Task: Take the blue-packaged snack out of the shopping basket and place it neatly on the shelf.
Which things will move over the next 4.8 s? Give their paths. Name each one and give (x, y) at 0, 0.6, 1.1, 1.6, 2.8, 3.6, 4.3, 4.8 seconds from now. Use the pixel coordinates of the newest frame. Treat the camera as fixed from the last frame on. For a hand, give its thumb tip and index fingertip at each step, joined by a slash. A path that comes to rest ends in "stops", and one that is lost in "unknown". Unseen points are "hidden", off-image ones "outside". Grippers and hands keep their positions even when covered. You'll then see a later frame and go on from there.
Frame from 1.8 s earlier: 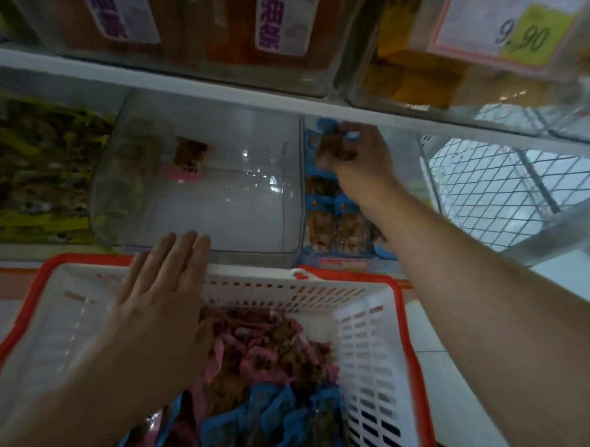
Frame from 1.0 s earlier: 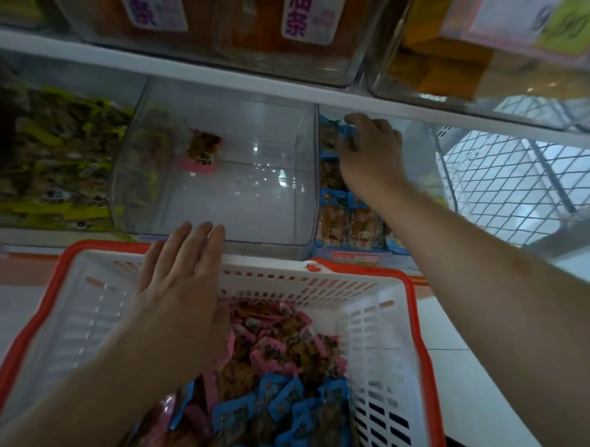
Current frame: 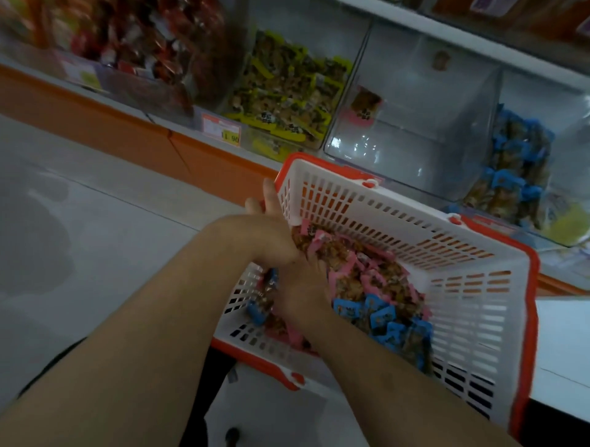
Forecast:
blue snack packet: (264, 297) (393, 231) (463, 190) (531, 122) (527, 127) stops
blue snack packet: hidden hidden hidden hidden (352, 309) (424, 211) (589, 151) (579, 138)
left hand: (292, 257)/(267, 177) (382, 228)/(379, 226) (447, 196)/(453, 186) (377, 230)/(381, 171) (294, 231)/(286, 165) (392, 200)/(378, 186) (574, 172)/(562, 127) (568, 145)/(547, 113)
right hand: (281, 287)/(284, 258) (395, 222)/(400, 202) (446, 210)/(475, 181) (538, 128)/(551, 117) (355, 310)/(344, 291) (419, 238)/(411, 227) (568, 253)/outside (577, 242)/outside

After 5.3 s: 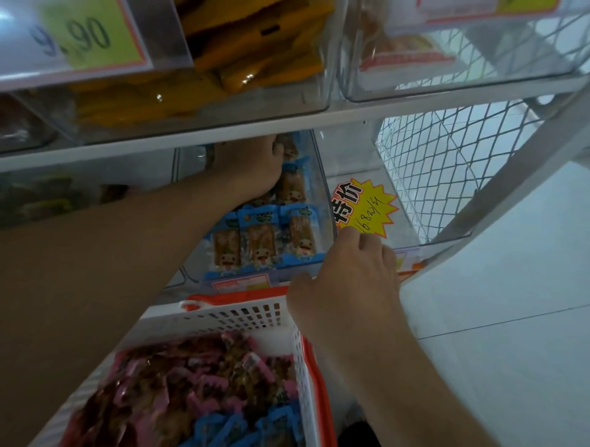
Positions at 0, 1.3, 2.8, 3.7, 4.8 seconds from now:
blue snack packet: hidden outside (212, 184) (213, 191) (213, 191)
blue snack packet: hidden hidden hidden (225, 425) (91, 342)
left hand: (278, 143)/(273, 134) (11, 411)/(37, 388) (86, 368)/(58, 296) outside (34, 361)/(39, 345)
right hand: (300, 270)/(335, 238) (101, 427)/(96, 422) (216, 195)/(230, 157) (216, 428)/(199, 415) (60, 375)/(54, 347)

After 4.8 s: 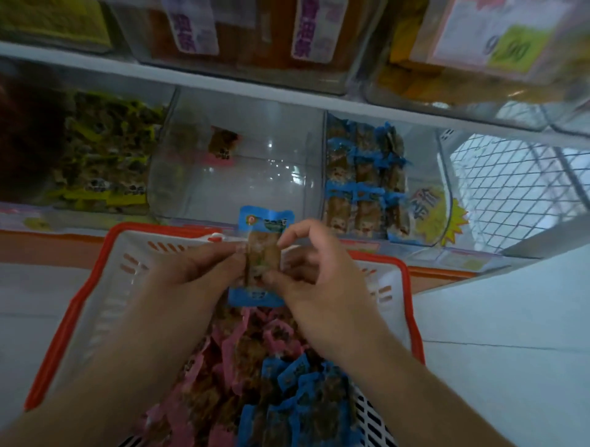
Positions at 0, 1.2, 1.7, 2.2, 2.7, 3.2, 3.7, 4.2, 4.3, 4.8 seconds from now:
blue snack packet: (261, 256) (368, 165) stops
blue snack packet: hidden hidden (272, 387) (259, 333) (310, 307) (409, 164) (405, 168) stops
left hand: (242, 255)/(258, 244) (179, 266)/(175, 215) (143, 314)/(121, 241) (233, 313)/(247, 300) (299, 320)/(321, 259) (423, 178)/(421, 137) (406, 178)/(402, 153) (397, 183)/(407, 146) (390, 189)/(403, 156) (133, 344)/(123, 286)
right hand: (263, 271)/(278, 248) (364, 223)/(356, 211) (280, 420)/(270, 415) (268, 322)/(264, 305) (303, 278)/(293, 258) (456, 230)/(468, 213) (457, 227)/(473, 213) (450, 236)/(461, 220) (452, 242)/(456, 220) (294, 377)/(283, 376)

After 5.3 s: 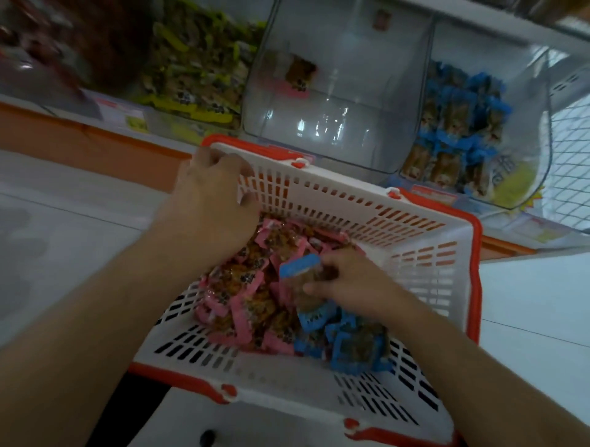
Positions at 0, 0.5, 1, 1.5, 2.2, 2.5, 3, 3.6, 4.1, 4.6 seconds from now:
blue snack packet: (307, 291) (339, 216) (369, 202) (366, 181) (423, 151) stops
blue snack packet: hidden hidden hidden hidden hidden hidden (331, 301) (341, 277) (352, 225) (451, 173)
left hand: (252, 194)/(249, 171) (326, 192)/(327, 179) (339, 217)/(365, 190) (361, 196)/(358, 173) (316, 213)/(310, 139) (312, 210)/(307, 142) (216, 214)/(188, 171) (236, 182)/(247, 161) (343, 228)/(347, 214) (452, 196)/(478, 132)
right hand: (304, 287)/(311, 289) (355, 217)/(347, 204) (395, 201)/(405, 196) (396, 192)/(390, 178) (429, 163)/(433, 136) (427, 161)/(427, 138) (346, 296)/(335, 295) (343, 251)/(349, 251) (363, 219)/(380, 180) (452, 173)/(472, 157)

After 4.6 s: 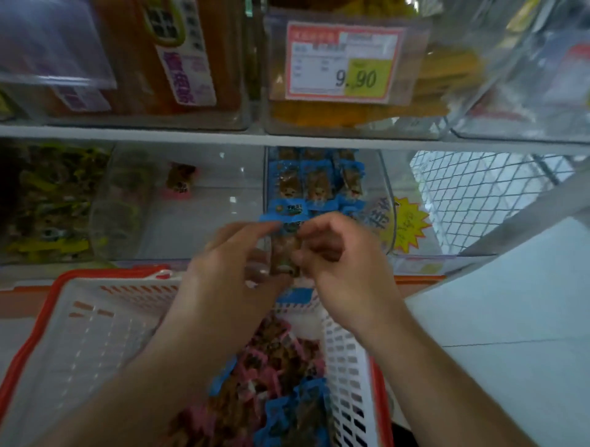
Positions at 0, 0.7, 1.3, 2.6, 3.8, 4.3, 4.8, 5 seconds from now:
blue snack packet: (288, 255) (328, 227) (321, 230) stops
blue snack packet: (224, 376) (224, 376) (224, 376) (245, 307) (359, 227) stops
blue snack packet: hidden hidden hidden hidden hidden hidden (268, 414) (228, 387)
left hand: (293, 277)/(288, 218) (331, 233)/(320, 202) (190, 304)/(203, 276) (239, 333)/(229, 283) (352, 230)/(354, 199) (58, 400)/(33, 334) (76, 363)/(30, 320) (114, 327)/(120, 301)
right hand: (292, 252)/(298, 237) (400, 231)/(405, 215) (304, 311)/(296, 305) (257, 303)/(254, 310) (383, 261)/(404, 241) (275, 399)/(265, 386) (293, 403)/(287, 410) (255, 354)/(255, 357)

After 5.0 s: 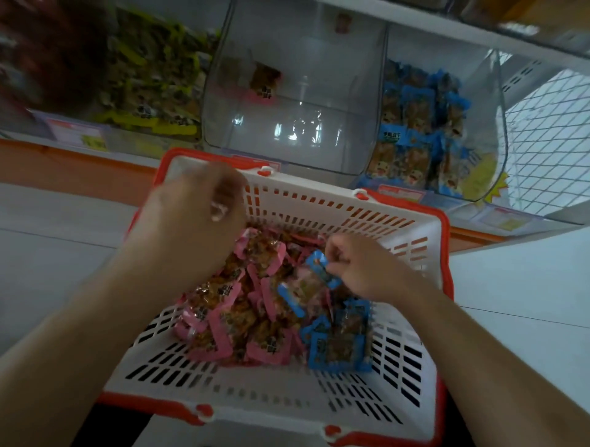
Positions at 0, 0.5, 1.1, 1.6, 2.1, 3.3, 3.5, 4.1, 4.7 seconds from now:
blue snack packet: (309, 284) (316, 214) (408, 81) (393, 76) stops
blue snack packet: hidden hidden hidden hidden hidden (332, 301) (326, 258) (392, 150) (418, 78)
left hand: (242, 203)/(246, 181) (303, 217)/(309, 209) (297, 207)/(286, 144) (296, 215)/(281, 158) (276, 204)/(279, 145) (329, 282)/(332, 256) (323, 255)/(330, 233) (287, 202)/(293, 139) (279, 222)/(276, 147)
right hand: (329, 264)/(331, 266) (321, 226)/(339, 198) (408, 92)/(429, 62) (389, 88)/(395, 68) (398, 134)/(399, 113) (336, 263)/(341, 263) (339, 205)/(345, 203) (387, 166)/(410, 132) (424, 80)/(433, 68)

